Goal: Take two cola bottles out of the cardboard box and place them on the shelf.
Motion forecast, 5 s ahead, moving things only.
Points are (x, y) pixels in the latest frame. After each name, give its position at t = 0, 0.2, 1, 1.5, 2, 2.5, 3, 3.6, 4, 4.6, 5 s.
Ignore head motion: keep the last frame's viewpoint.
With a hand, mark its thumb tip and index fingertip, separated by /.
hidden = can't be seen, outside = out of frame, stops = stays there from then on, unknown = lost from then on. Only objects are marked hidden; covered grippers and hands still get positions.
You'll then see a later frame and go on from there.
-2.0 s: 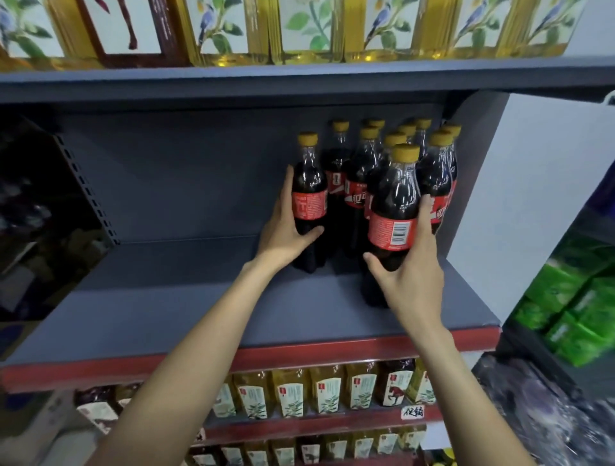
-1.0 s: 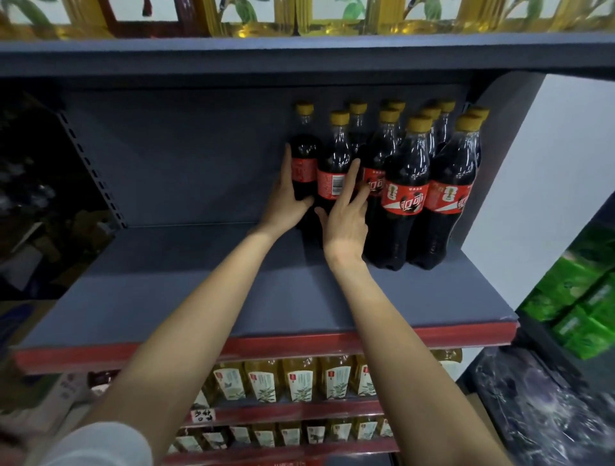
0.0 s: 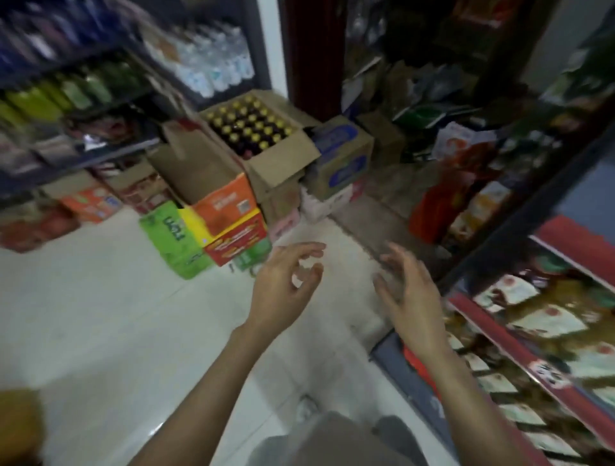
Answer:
yellow-capped cola bottle: hidden hidden (245, 121) (253, 138) (238, 101) (229, 77) (311, 164) hidden hidden hidden hidden
yellow-capped cola bottle: hidden hidden (253, 132) (264, 154) (249, 101) (257, 92) (331, 237) hidden hidden hidden hidden
left hand: (320, 262)/(324, 250) (246, 251)/(249, 235) (228, 132)/(227, 126) (255, 146)/(257, 137) (243, 108)/(246, 103) (247, 68)/(255, 73) (339, 142)/(352, 150) unknown
right hand: (373, 275)/(382, 244) (309, 255)/(312, 234) (261, 138)/(265, 132) (263, 161)/(271, 153) (250, 102)/(257, 100) (287, 84)/(280, 77) (389, 216)/(392, 218) unknown

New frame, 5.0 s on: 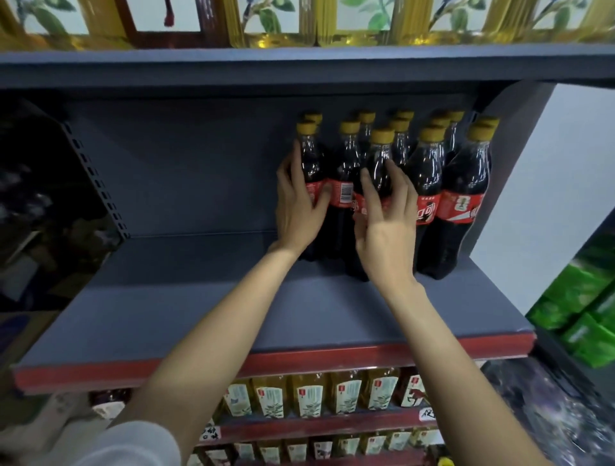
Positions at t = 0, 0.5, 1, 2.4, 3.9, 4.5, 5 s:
yellow-capped cola bottle: (373, 202) (372, 186) stops
yellow-capped cola bottle: hidden hidden hidden outside outside outside (54, 301)
yellow-capped cola bottle: hidden hidden hidden outside outside outside (225, 311)
left hand: (325, 183)/(296, 143) (242, 203)/(225, 176) outside outside outside outside (78, 226)/(122, 204)
right hand: (373, 207)/(370, 170) (281, 228)/(287, 203) outside outside outside outside (239, 223)/(251, 220)

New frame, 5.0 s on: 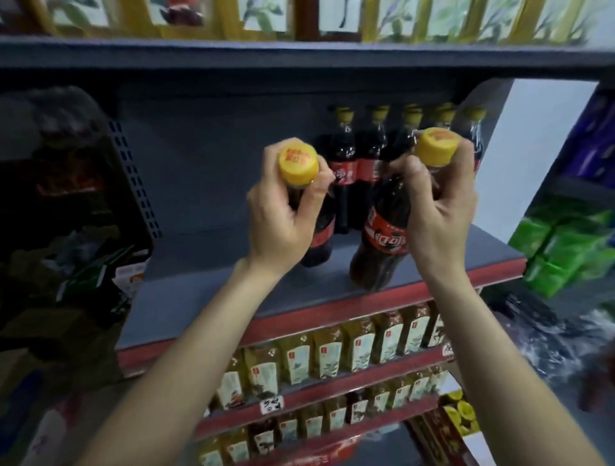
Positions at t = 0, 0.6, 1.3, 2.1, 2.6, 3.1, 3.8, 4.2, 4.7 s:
yellow-capped cola bottle: (312, 209) (440, 192) (449, 185) (455, 176) stops
yellow-capped cola bottle: (392, 221) (512, 181) (493, 174) stops
left hand: (324, 156)/(314, 151) (472, 125)/(436, 131) (466, 192)/(434, 144) (441, 202)/(428, 183) outside outside outside outside outside
right hand: (412, 153)/(423, 149) (524, 125)/(522, 129) (477, 203)/(500, 166) (503, 198)/(525, 174) outside/(176, 460) outside outside outside outside

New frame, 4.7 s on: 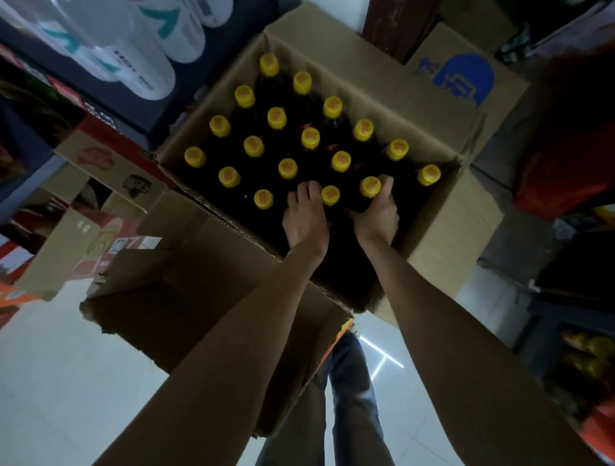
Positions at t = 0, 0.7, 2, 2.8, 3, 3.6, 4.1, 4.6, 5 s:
yellow-capped cola bottle: (331, 201) (495, 358) hidden hidden hidden hidden hidden hidden hidden
yellow-capped cola bottle: (368, 193) outside hidden hidden hidden hidden hidden hidden hidden
left hand: (329, 219)/(312, 184) (499, 363)/(525, 279) unknown
right hand: (348, 204)/(377, 181) outside unknown

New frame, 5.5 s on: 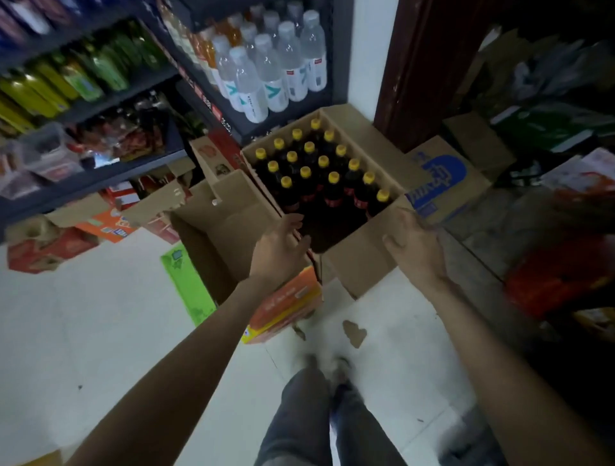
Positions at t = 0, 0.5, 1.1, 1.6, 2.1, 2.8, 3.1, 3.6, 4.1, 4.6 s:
yellow-capped cola bottle: (333, 192) (333, 192) (330, 192) (342, 126) (487, 354) hidden hidden hidden hidden hidden
yellow-capped cola bottle: (380, 203) (377, 195) (366, 181) (395, 135) outside hidden hidden hidden hidden hidden
left hand: (305, 236)/(299, 219) (334, 190)/(322, 165) (337, 186)/(337, 177) (357, 110)/(364, 109) (581, 349)/(574, 349) unknown
right hand: (386, 235)/(397, 208) (370, 212)/(384, 195) (362, 189)/(376, 184) (428, 131)/(429, 141) outside unknown

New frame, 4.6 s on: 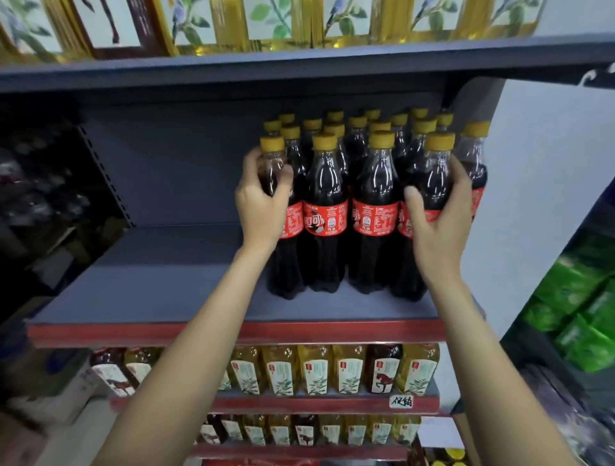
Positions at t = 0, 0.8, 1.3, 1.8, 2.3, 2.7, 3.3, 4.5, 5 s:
yellow-capped cola bottle: (282, 217) (269, 219) hidden hidden hidden hidden hidden hidden hidden
left hand: (288, 165)/(271, 149) (214, 253)/(208, 233) outside outside outside outside outside outside outside
right hand: (409, 184)/(448, 159) (316, 273)/(315, 255) outside outside outside outside outside outside outside

